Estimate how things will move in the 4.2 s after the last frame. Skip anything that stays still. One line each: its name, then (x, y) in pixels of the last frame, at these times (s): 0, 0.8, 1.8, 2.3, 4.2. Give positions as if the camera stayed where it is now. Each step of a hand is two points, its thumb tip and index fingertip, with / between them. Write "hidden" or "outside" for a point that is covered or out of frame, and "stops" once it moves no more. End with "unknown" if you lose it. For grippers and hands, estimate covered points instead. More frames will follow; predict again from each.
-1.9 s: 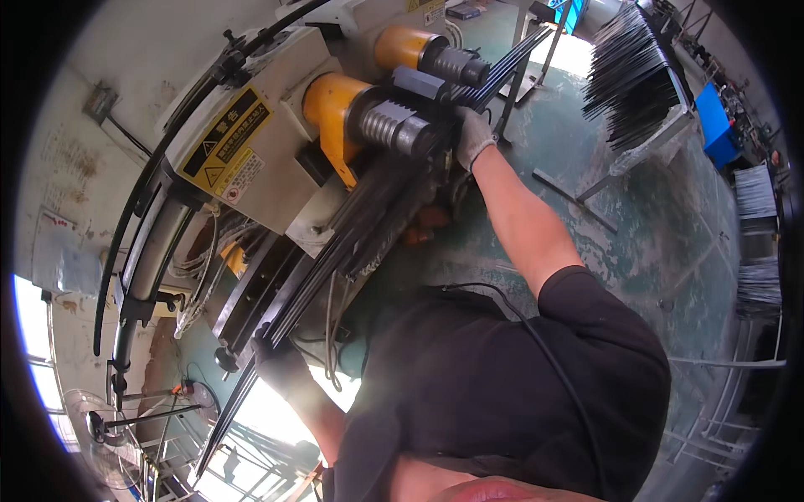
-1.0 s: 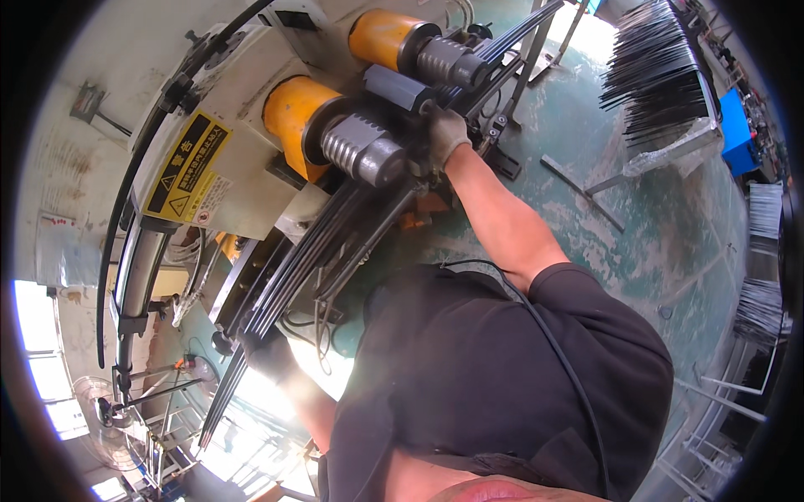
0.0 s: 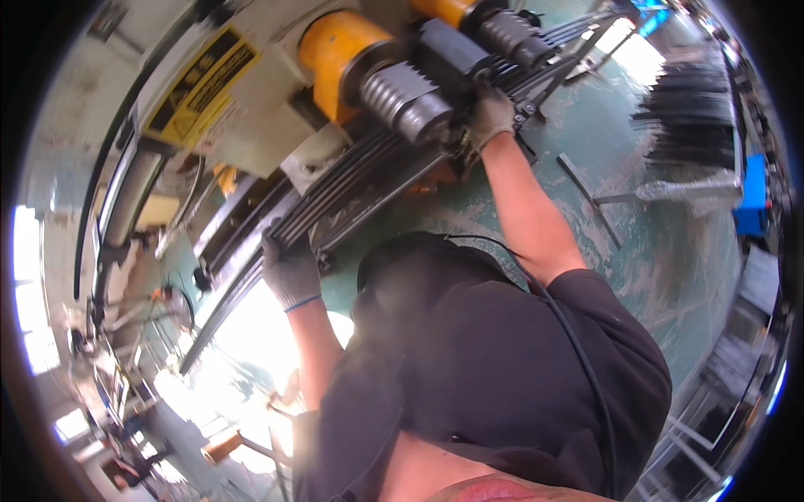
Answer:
bundle of dark metal rods: (446, 115) (455, 98) (447, 100) (476, 107) (461, 95)
left hand: (259, 239)/(269, 223) (279, 240)/(286, 227) (181, 353)/(184, 345) (181, 354)/(181, 344) (278, 335)/(275, 332)
right hand: (462, 91)/(465, 85) (491, 94)/(487, 83) (527, 225)/(521, 232) (510, 228)/(510, 233) (488, 203)/(493, 213)

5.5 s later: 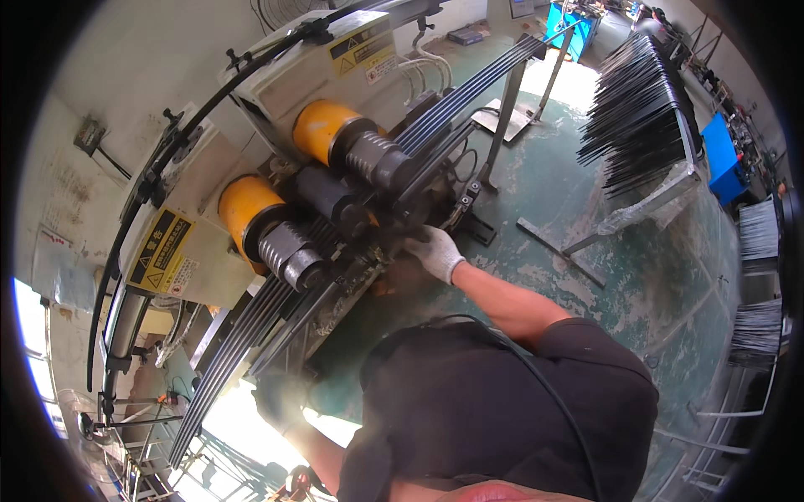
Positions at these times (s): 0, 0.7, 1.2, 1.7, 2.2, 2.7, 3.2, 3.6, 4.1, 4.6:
bundle of dark metal rods: (352, 213) (349, 214) (356, 226) (357, 236) (357, 240) (359, 242) (364, 239) (362, 243) (370, 246) (356, 229)
left hand: (276, 383)/(267, 386) (177, 370)/(169, 362) (118, 269)/(120, 258) (167, 153)/(158, 146) (167, 152)/(158, 150) (158, 136)/(145, 139) (141, 126)/(123, 131) (147, 168)/(131, 168) (137, 164)/(124, 176) (113, 172)/(106, 181)
right hand: (406, 243)/(405, 238) (379, 204)/(371, 205) (358, 188)/(358, 178) (351, 180)/(355, 167) (346, 177)/(352, 166) (351, 178)/(350, 169) (354, 179)/(350, 175) (356, 194)/(353, 190) (355, 196)/(351, 196) (345, 214)/(342, 206)

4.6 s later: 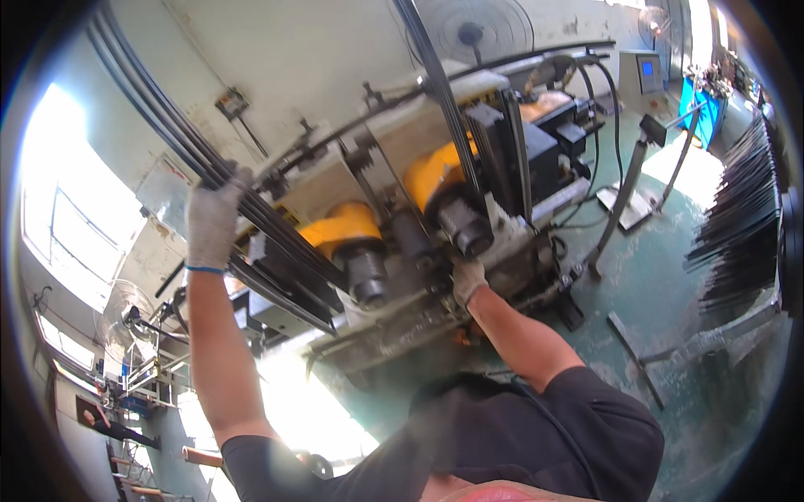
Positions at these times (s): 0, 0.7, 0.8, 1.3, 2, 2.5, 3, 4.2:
bundle of dark metal rods: (421, 279) (487, 310) (529, 327) hidden hidden hidden hidden hidden
single U-shaped metal rod: hidden hidden hidden hidden hidden (781, 300) (588, 497) outside
left hand: (243, 169)/(238, 169) (202, 287)/(208, 257) (228, 313)/(226, 283) (487, 419)/(496, 411) (612, 407)/(610, 400) (543, 471)/(542, 464) outside unknown
right hand: (443, 258)/(444, 250) (490, 278)/(483, 279) (524, 283)/(517, 284) (731, 349)/(729, 353) (784, 278)/(784, 269) (782, 280)/(780, 270) (609, 500)/(599, 490) outside

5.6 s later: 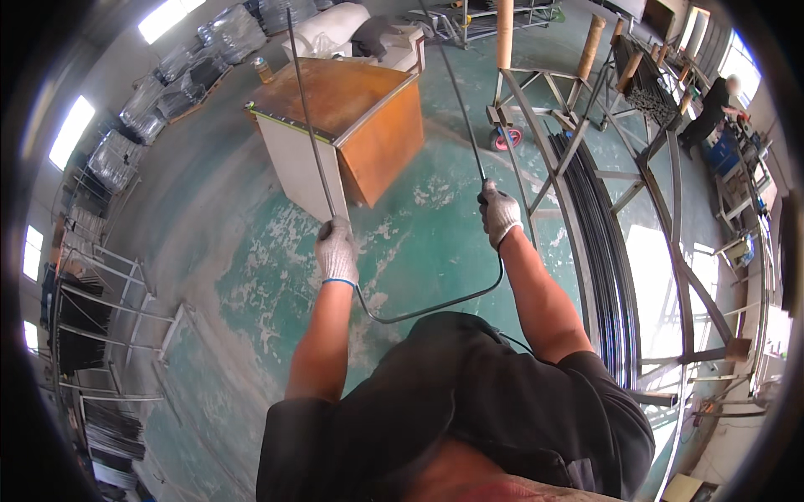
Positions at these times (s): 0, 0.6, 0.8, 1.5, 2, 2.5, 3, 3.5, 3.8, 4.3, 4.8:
single U-shaped metal rod: (437, 307) (419, 179) (419, 164) (369, 131) (369, 128) (370, 128) (370, 131) (370, 134) (372, 129) (357, 86) (360, 115)
left hand: (340, 218)/(345, 226) (333, 135)/(337, 141) (331, 139)/(331, 143) (325, 133)/(319, 136) (357, 140)/(352, 139) (364, 142)/(358, 147) (360, 145)/(358, 149) (361, 149)/(359, 151) (357, 142)/(355, 143) (343, 67)/(343, 67) (320, 100)/(318, 102)
right hand: (489, 182)/(480, 201) (427, 106)/(423, 110) (413, 101)/(410, 104) (373, 94)/(376, 100) (384, 107)/(385, 104) (386, 109)/(388, 107) (383, 121)/(382, 119) (385, 122)/(383, 121) (385, 110)/(386, 107) (359, 84)/(356, 88) (369, 101)/(372, 106)

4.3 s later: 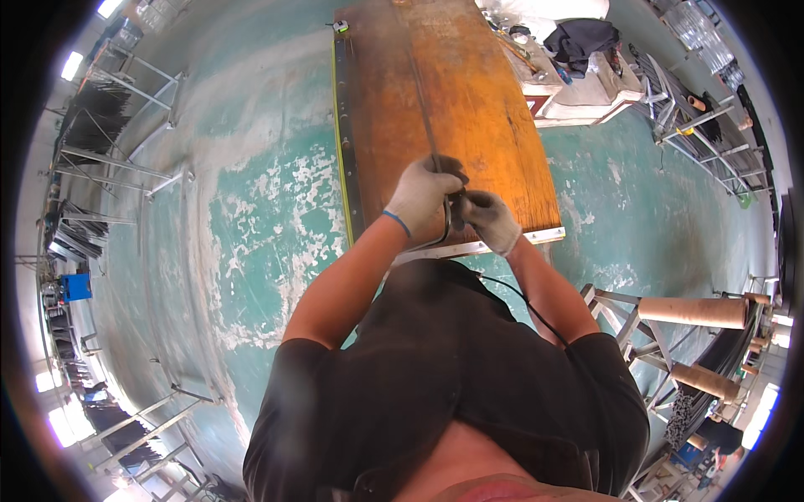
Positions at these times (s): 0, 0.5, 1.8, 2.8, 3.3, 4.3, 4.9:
single U-shaped metal rod: (442, 235) (426, 239) (427, 246) stops
left hand: (453, 182)/(458, 171) (373, 200)/(374, 187) (403, 257)/(401, 250) (408, 252)/(406, 251) (406, 259)/(403, 255) (403, 262)/(405, 254) (399, 261)/(403, 255)
right hand: (457, 214)/(453, 208) (474, 192)/(473, 196) (453, 254)/(456, 241) (488, 226)/(497, 217) (490, 228)/(498, 221) (462, 257)/(465, 239) (458, 257)/(463, 240)

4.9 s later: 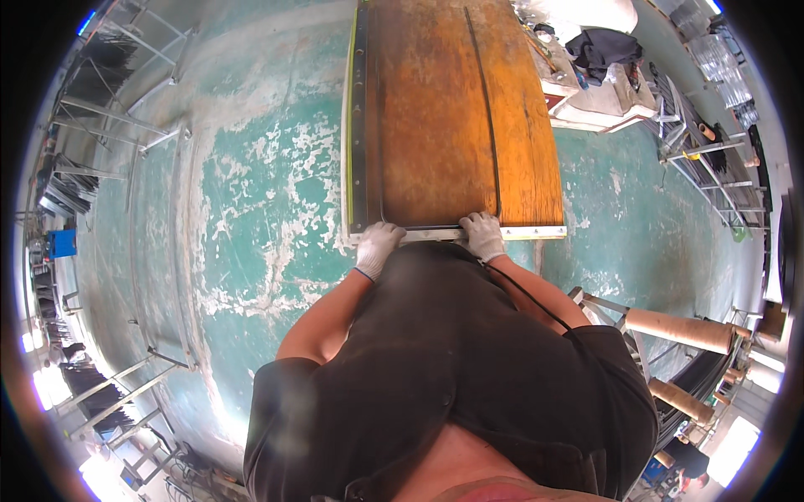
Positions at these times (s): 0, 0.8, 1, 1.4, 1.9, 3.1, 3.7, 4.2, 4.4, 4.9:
single U-shaped metal rod: (433, 226) (441, 226) (441, 226) (438, 226) (437, 226) (407, 266) (280, 395) (245, 411) (234, 416) (210, 445)
left hand: (396, 239)/(401, 233) (413, 240)/(408, 229) (409, 235)/(406, 230) (410, 235)/(404, 228) (410, 236)/(404, 229) (350, 256)/(353, 255) (261, 409)/(259, 410) (243, 434)/(242, 435) (241, 440)/(242, 441) (224, 463)/(225, 463)
right hand: (457, 242)/(463, 225) (492, 216)/(499, 211) (492, 216)/(500, 211) (489, 217)/(497, 212) (489, 218)/(497, 212) (464, 268)/(465, 257) (296, 368)/(291, 362) (241, 376)/(238, 374) (220, 386)/(217, 384) (190, 424)/(188, 423)

